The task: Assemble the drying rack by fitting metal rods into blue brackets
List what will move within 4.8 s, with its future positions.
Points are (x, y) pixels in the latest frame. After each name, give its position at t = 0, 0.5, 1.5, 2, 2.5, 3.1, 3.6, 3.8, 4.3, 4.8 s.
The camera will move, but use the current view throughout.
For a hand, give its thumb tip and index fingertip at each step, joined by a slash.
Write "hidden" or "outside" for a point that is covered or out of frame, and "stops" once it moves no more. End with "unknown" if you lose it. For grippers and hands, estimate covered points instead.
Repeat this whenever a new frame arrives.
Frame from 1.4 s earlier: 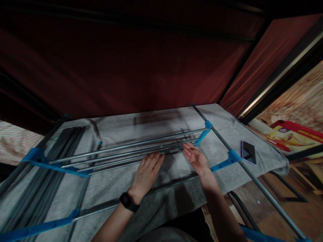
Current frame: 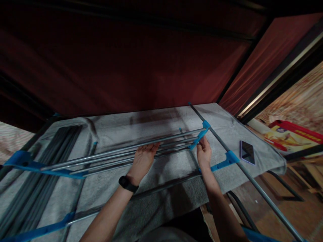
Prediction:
metal drying rack with blue brackets: (142, 168) (142, 169) (142, 170) (142, 169) (142, 170) (146, 171) (136, 181) (133, 185) (137, 180) (136, 177)
left hand: (152, 151)/(160, 143) (151, 151)/(159, 143) (151, 151)/(160, 142) (151, 151)/(159, 143) (150, 151)/(160, 143) (153, 155)/(159, 146) (53, 188)/(59, 166) outside (8, 179)/(13, 171) (20, 174)/(16, 168)
right hand: (197, 145)/(200, 135) (196, 145)/(200, 134) (196, 144)/(199, 134) (195, 145)/(199, 135) (196, 145)/(199, 135) (196, 146)/(199, 137) (184, 156)/(184, 146) (158, 151)/(151, 142) (152, 147)/(150, 142) (153, 144)/(151, 139)

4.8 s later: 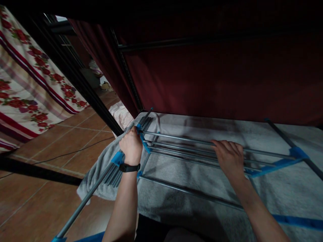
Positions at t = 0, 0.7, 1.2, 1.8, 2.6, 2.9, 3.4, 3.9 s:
left hand: (138, 134)/(136, 131) (140, 133)/(138, 133) (142, 133)/(141, 126) (146, 133)/(143, 131) (148, 130)/(141, 132) (148, 131)/(141, 132) (148, 130)/(139, 135) (149, 131)/(142, 131)

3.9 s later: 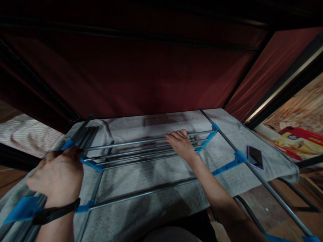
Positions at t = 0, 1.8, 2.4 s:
right hand: (166, 141)/(164, 138) (209, 132)/(207, 127) (209, 135)/(207, 128)

